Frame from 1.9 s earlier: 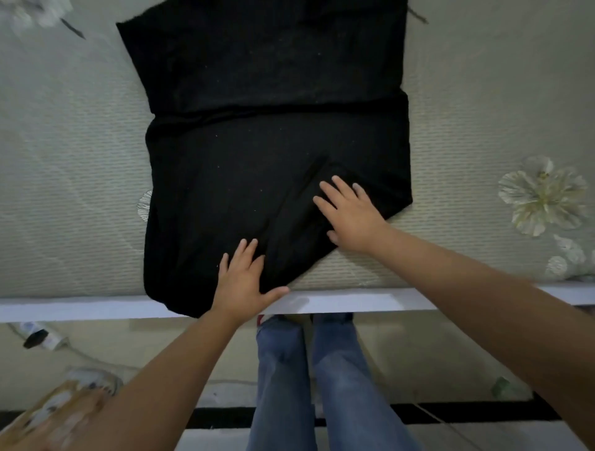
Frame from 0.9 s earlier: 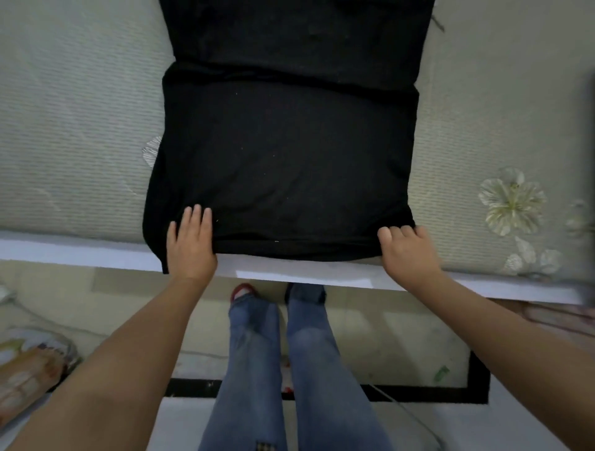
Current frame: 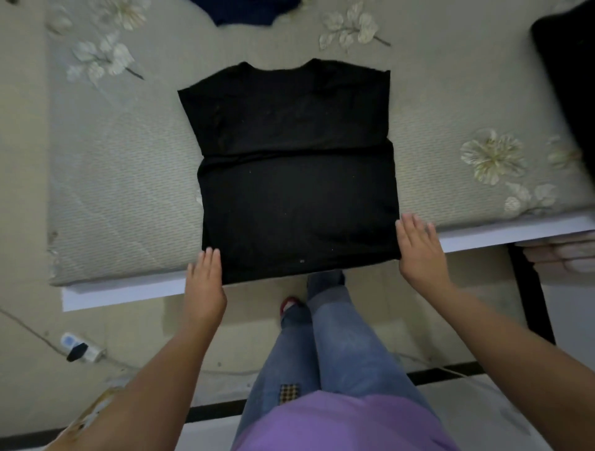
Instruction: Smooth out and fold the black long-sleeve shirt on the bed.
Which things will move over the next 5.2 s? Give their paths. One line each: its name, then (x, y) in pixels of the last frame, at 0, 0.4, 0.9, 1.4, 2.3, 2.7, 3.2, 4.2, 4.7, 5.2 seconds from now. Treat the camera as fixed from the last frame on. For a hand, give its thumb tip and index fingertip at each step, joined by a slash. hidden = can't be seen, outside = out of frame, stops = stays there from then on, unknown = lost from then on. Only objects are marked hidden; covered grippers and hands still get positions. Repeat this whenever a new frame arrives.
black shirt: (297, 167) (297, 143) (298, 148) (296, 148) (299, 153) (299, 150) (277, 125) (311, 149) (300, 161) (309, 153)
left hand: (205, 282)/(207, 244) (208, 125)/(213, 92) (215, 69)/(222, 48) (240, 102)/(238, 108) (215, 101)/(204, 87) (259, 104)/(254, 87) (354, 114)/(380, 96) (295, 110)/(294, 111) (235, 178)/(255, 143) (265, 137)/(287, 119)
right hand: (412, 248)/(403, 217) (395, 110)/(393, 80) (367, 62)/(364, 44) (320, 109)/(324, 103) (347, 104)/(354, 103) (367, 107)/(379, 94) (373, 156)/(385, 156) (328, 180)/(336, 164) (266, 204)/(293, 169) (312, 183)/(324, 151)

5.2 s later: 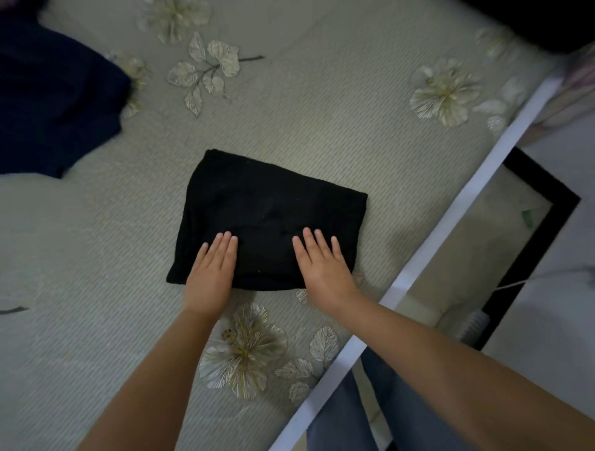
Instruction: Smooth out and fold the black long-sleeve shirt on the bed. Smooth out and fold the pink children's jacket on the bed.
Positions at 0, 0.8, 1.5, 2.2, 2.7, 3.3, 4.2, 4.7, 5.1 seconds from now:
black shirt: (270, 223) (459, 31) outside outside stops
left hand: (222, 261)/(229, 225) outside outside outside (458, 97)/(405, 88) outside unknown
right hand: (310, 267)/(296, 226) outside outside outside (487, 40)/outside outside outside outside outside

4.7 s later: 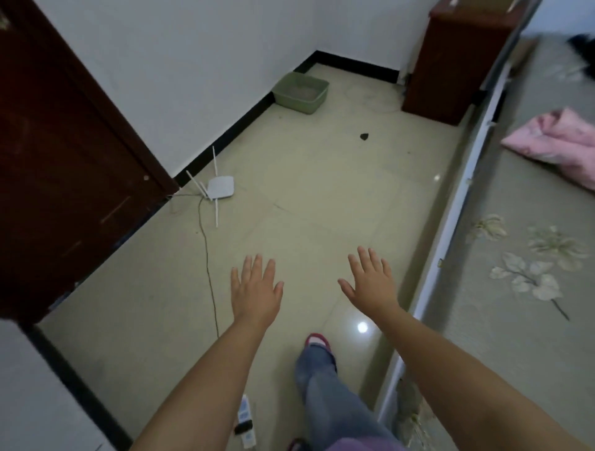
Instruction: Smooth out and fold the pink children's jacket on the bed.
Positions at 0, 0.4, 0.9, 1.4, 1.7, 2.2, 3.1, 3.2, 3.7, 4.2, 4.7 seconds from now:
pink hooded children's jacket: (561, 144) (561, 144) (561, 144) (561, 144) (561, 144) outside (583, 212) (570, 224) (523, 250) (512, 257) (507, 272)
left hand: (280, 277)/(269, 252) (344, 152)/(340, 137) (472, 76)/(475, 71) (588, 79)/outside outside outside outside outside (566, 200)/(571, 212) (556, 210)/(565, 221) (563, 244)/(554, 242)
right hand: (339, 274)/(351, 248) (387, 177)/(402, 161) (501, 120)/(519, 109) outside outside outside outside (576, 235)/outside (549, 227)/(560, 242) (552, 241)/(551, 256) (543, 275)/(533, 282)

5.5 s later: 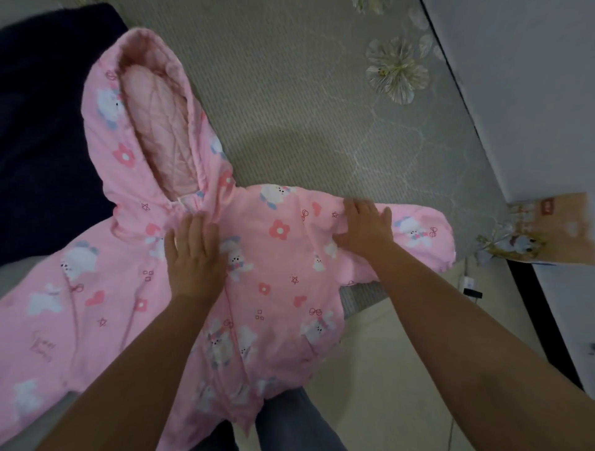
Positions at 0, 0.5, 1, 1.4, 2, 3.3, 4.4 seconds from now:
pink hooded children's jacket: (228, 274) (211, 294) (150, 325) (146, 322) (128, 335) (194, 288) (205, 335)
left hand: (220, 258)/(210, 237) (206, 266)/(210, 233) (67, 350)/(51, 313) (56, 370)/(51, 361) (17, 378)/outside (192, 277)/(140, 239) (198, 354)/(168, 338)
right hand: (333, 232)/(348, 200) (313, 239)/(322, 244) (176, 289)/(162, 252) (165, 256)/(174, 231) (158, 314)/(151, 289) (174, 144)/(195, 126) (204, 273)/(202, 226)

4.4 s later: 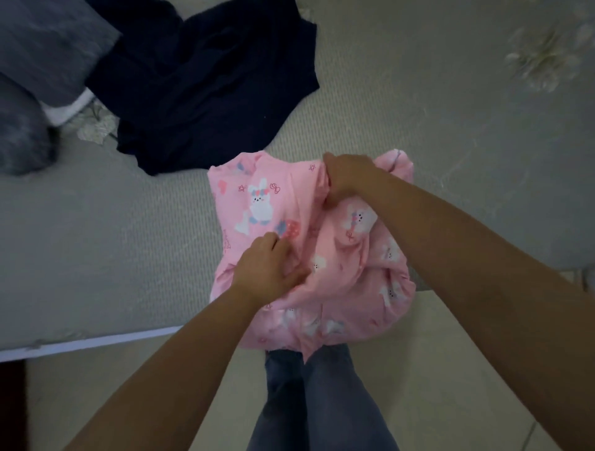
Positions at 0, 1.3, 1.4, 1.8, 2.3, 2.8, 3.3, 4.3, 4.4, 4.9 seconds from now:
pink hooded children's jacket: (314, 251) (315, 140) (315, 139) (314, 136) (380, 106) outside hidden hidden hidden hidden
left hand: (305, 265)/(283, 248) (288, 197)/(283, 139) (290, 195)/(284, 138) (297, 200)/(287, 138) (325, 137)/(340, 85) outside unknown
right hand: (321, 205)/(324, 170) (336, 198)/(334, 146) (335, 203)/(342, 148) (344, 165)/(340, 158) (418, 135)/(424, 118) unknown

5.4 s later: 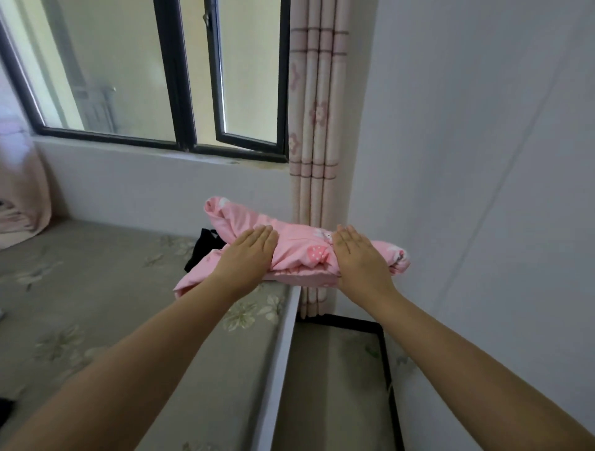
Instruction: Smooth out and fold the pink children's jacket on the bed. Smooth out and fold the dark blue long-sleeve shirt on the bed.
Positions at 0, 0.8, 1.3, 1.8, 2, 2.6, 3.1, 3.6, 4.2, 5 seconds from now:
pink hooded children's jacket: (299, 251) (264, 216) (249, 211) (247, 231) (246, 223) (242, 236) (243, 232) (253, 224) hidden hidden
left hand: (255, 255)/(274, 222) (239, 253)/(243, 235) (234, 225)/(233, 229) (231, 258)/(228, 251) (225, 238)/(224, 237) (232, 240)/(224, 241) (226, 248)/(222, 246) (207, 295)/(190, 296) outside unknown
right hand: (334, 260)/(333, 221) (288, 240)/(279, 226) (261, 222)/(257, 222) (251, 265)/(252, 254) (249, 233)/(251, 233) (244, 242)/(249, 244) (248, 243)/(248, 235) (227, 279)/(215, 273) outside unknown

